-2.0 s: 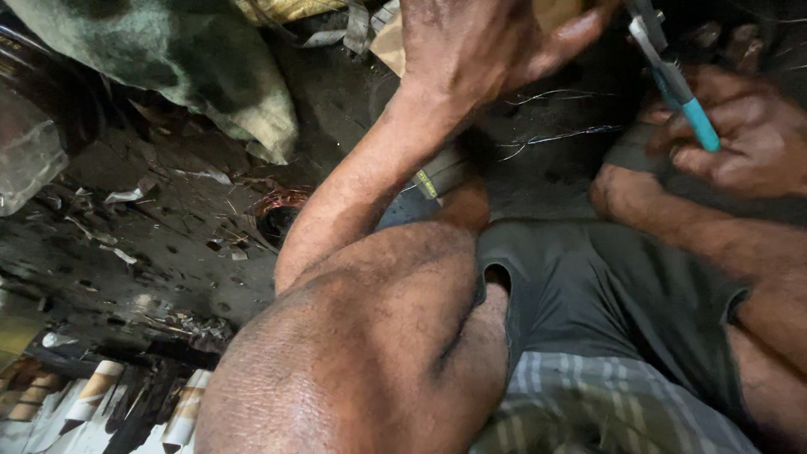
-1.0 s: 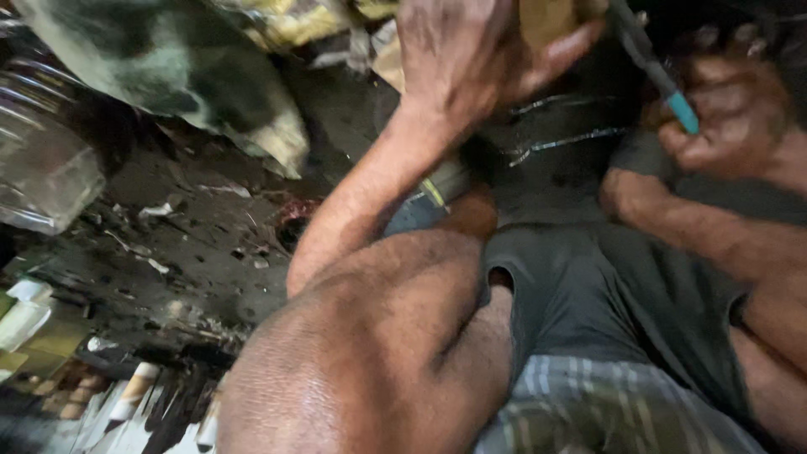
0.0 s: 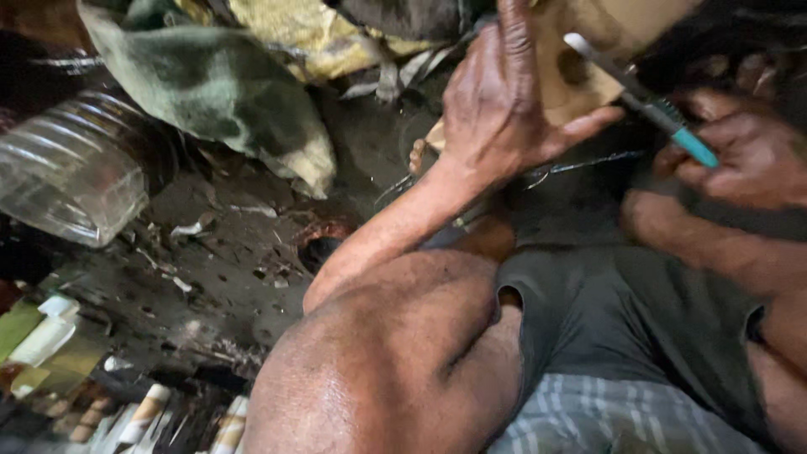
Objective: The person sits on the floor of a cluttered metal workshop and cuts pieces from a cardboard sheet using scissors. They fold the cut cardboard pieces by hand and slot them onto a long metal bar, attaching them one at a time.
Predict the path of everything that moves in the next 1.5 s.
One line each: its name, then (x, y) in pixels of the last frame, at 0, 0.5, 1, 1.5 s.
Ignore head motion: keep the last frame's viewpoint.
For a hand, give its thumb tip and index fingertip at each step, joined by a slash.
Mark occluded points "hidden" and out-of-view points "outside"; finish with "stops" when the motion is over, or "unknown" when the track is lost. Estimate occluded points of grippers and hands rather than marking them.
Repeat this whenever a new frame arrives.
teal-handled scissors: (643, 101) (637, 92) (637, 87) (633, 46)
brown cardboard sheet: (588, 45) (608, 28) (621, 30) (613, 55)
left hand: (616, 112)/outside (614, 115)/outside (629, 123)/outside (645, 134)/outside
right hand: (680, 166)/(668, 158) (679, 156)/(672, 149) (678, 153)/(676, 141) (652, 129)/(672, 114)

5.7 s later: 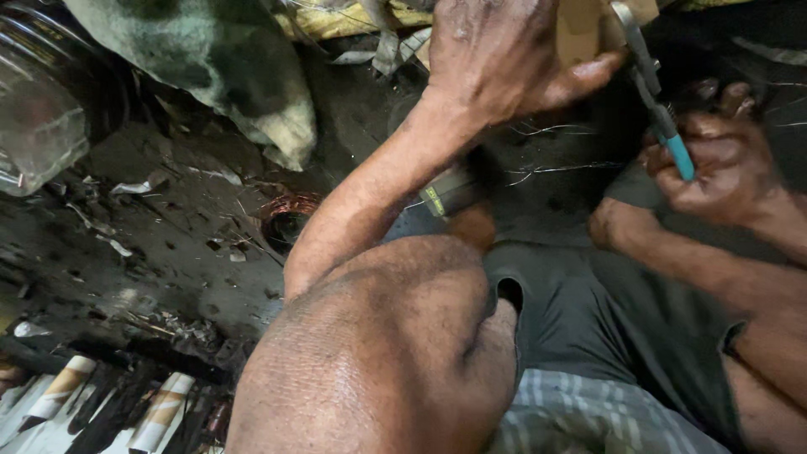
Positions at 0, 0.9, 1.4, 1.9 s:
brown cardboard sheet: (583, 28) (613, 14) (607, 36) (608, 28)
left hand: (609, 56)/(572, 2) (612, 101)/outside (617, 123)/outside (617, 117)/outside

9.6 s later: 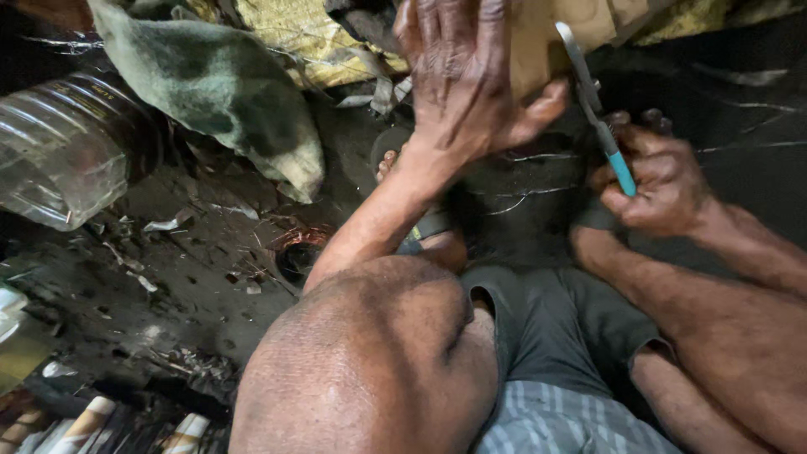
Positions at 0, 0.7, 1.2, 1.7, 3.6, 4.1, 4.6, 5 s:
teal-handled scissors: (595, 108) (598, 129) (590, 133) (590, 117) (608, 130) (607, 132) (602, 125) (599, 117)
brown cardboard sheet: (562, 33) (555, 51) (556, 58) (558, 49) hidden hidden (530, 67) (547, 38)
left hand: (557, 87)/outside (535, 128)/outside (542, 144)/(486, 23) (548, 136)/(487, 15) unknown
right hand: (611, 190)/(600, 180) (614, 197)/(605, 189) (612, 208)/(602, 201) (613, 180)/(619, 183) (634, 223)/(615, 212) (631, 233)/(608, 219) (625, 196)/(616, 188) (620, 189)/(608, 183)

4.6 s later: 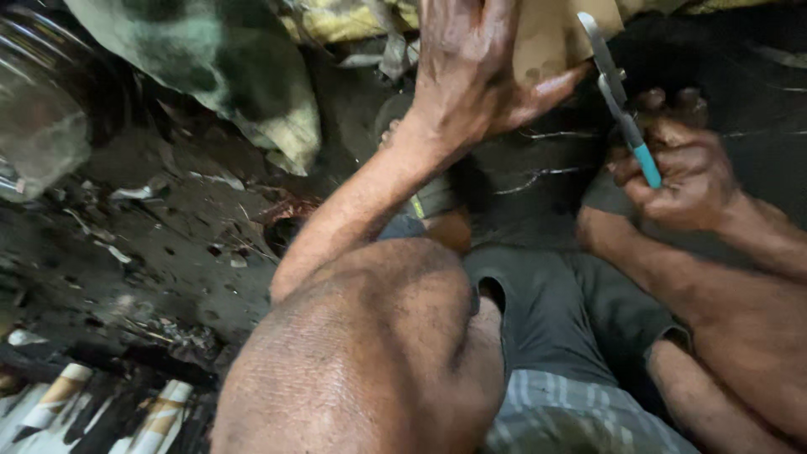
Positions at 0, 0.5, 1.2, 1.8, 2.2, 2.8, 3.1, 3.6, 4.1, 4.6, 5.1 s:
teal-handled scissors: (618, 101) (619, 93) (618, 105) (623, 106) (623, 101) (587, 95) outside hidden hidden hidden hidden
brown cardboard sheet: (562, 33) outside (588, 23) (610, 24) (641, 6) outside stops
small square cardboard piece: hidden hidden hidden hidden (554, 90) (509, 87) (512, 91) outside outside (602, 24) (608, 35)
left hand: (565, 67)/outside (490, 51)/outside (545, 61)/(546, 48) (555, 81)/(557, 60) (564, 92)/(566, 74) (513, 91)/(517, 83) (509, 124)/(523, 87) outside outside (513, 31)/outside (521, 21)/(517, 1)
right hand: (635, 178)/(625, 170) (632, 171)/(622, 165) (634, 184)/(623, 174) (640, 189)/(631, 180) (636, 183)/(631, 176) (623, 169)/(638, 166) (694, 150)/(693, 139) outside (569, 1)/outside (592, 65)/outside (647, 13)/outside

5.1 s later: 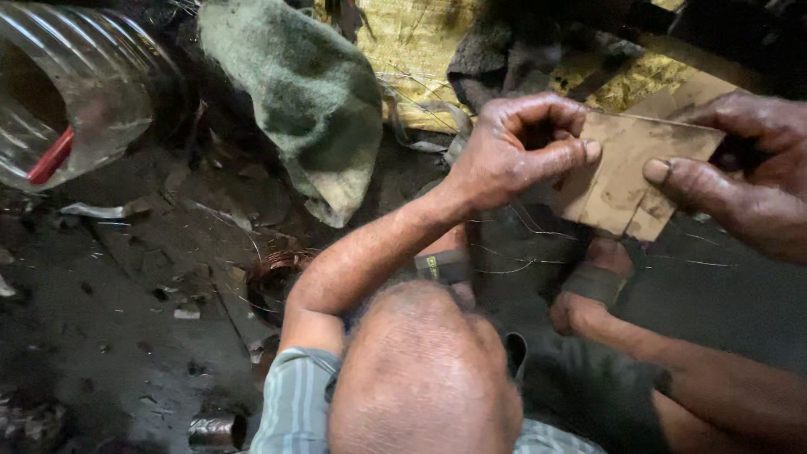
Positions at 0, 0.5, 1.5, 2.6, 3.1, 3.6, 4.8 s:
small square cardboard piece: (633, 174) (582, 169) (530, 177) (492, 107) (479, 97) (514, 50) (567, 61)
left hand: (588, 153)/(581, 141) (549, 151)/(509, 144) (508, 163)/(528, 147) (454, 61)/(473, 84) (436, 56)/(452, 61) (470, 85)/(472, 65) (509, 109)/(481, 96)
right hand: (654, 168)/(658, 145) (601, 170)/(619, 168) (544, 175)/(553, 150) (504, 116)/(513, 80) (477, 130)/(487, 73) (579, 69)/outside (565, 118)/(570, 93)

